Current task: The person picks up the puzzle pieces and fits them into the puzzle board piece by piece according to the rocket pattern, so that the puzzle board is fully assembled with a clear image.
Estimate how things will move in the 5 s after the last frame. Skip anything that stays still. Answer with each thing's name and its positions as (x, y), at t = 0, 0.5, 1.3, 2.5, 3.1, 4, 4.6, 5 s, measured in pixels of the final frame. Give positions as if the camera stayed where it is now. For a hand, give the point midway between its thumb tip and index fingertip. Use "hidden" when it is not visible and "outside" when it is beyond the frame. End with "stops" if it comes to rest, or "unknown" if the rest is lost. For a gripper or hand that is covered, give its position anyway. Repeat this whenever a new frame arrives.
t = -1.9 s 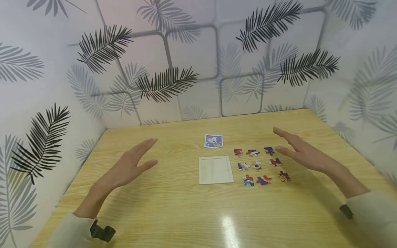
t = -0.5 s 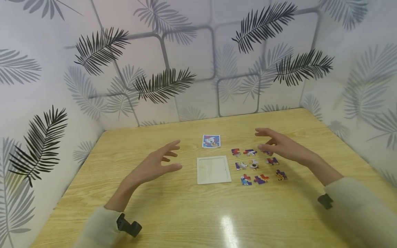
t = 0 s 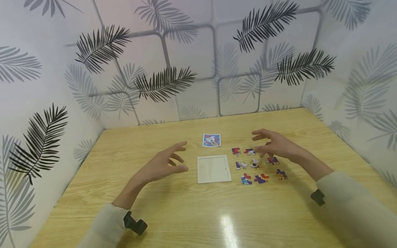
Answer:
red and purple corner puzzle piece: (236, 151) (236, 151) (236, 151) (236, 151) (236, 150) (236, 152) (227, 154) (224, 154)
left hand: (189, 153) (195, 154) (202, 158) (202, 164) stops
right hand: (249, 140) (243, 142) (238, 143) (235, 147) (234, 149) (234, 151) (226, 153) (223, 154)

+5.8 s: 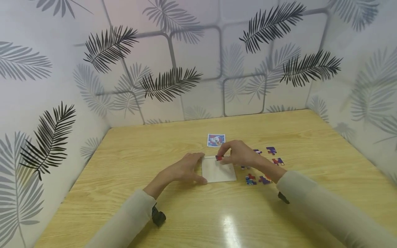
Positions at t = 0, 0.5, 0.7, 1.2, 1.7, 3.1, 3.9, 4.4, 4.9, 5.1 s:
red and purple corner puzzle piece: (219, 158) (214, 157) (211, 157) (209, 160) stops
right hand: (218, 158) (214, 157) (211, 157) (210, 159) (208, 161) (210, 159) (218, 148) (231, 144) (245, 139) (247, 138)

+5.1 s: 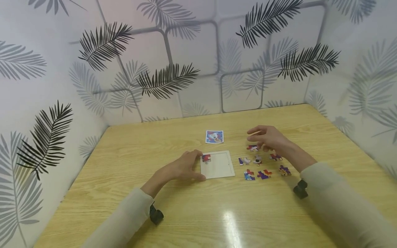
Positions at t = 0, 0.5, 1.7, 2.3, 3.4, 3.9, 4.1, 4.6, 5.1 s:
purple and white edge puzzle piece: (253, 147) (253, 147) (253, 148) (253, 148) (253, 147) (253, 147) (253, 146) (251, 143) (246, 141)
right hand: (245, 135) (249, 135) (250, 144) (250, 146) (251, 146) (251, 142) (252, 141) (249, 139) (245, 138)

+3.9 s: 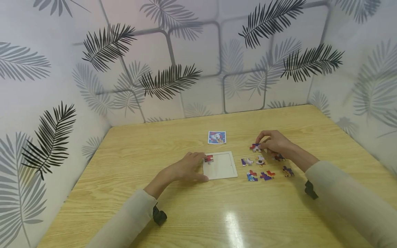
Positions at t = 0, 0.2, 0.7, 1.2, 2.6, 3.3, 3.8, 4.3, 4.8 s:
purple and white edge puzzle piece: (256, 147) (256, 146) (254, 144) (249, 142) (231, 149) (226, 150) (223, 153) (220, 156) (218, 156)
right hand: (254, 143) (254, 142) (252, 140) (248, 138) (232, 144) (228, 146) (225, 149) (223, 150) (221, 152)

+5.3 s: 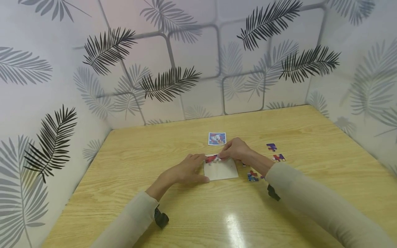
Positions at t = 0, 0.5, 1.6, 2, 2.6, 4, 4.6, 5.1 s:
right hand: (219, 154) (220, 155) (221, 155) (221, 156) (221, 156) (233, 138) (242, 136) (249, 138)

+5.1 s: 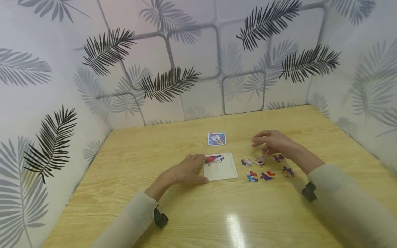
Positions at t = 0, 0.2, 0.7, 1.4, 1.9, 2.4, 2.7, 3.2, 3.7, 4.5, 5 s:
right hand: (249, 138) (251, 138) (259, 138) (266, 139) (268, 141) (266, 146) (266, 146) (266, 146) (267, 145) (268, 142) (263, 141)

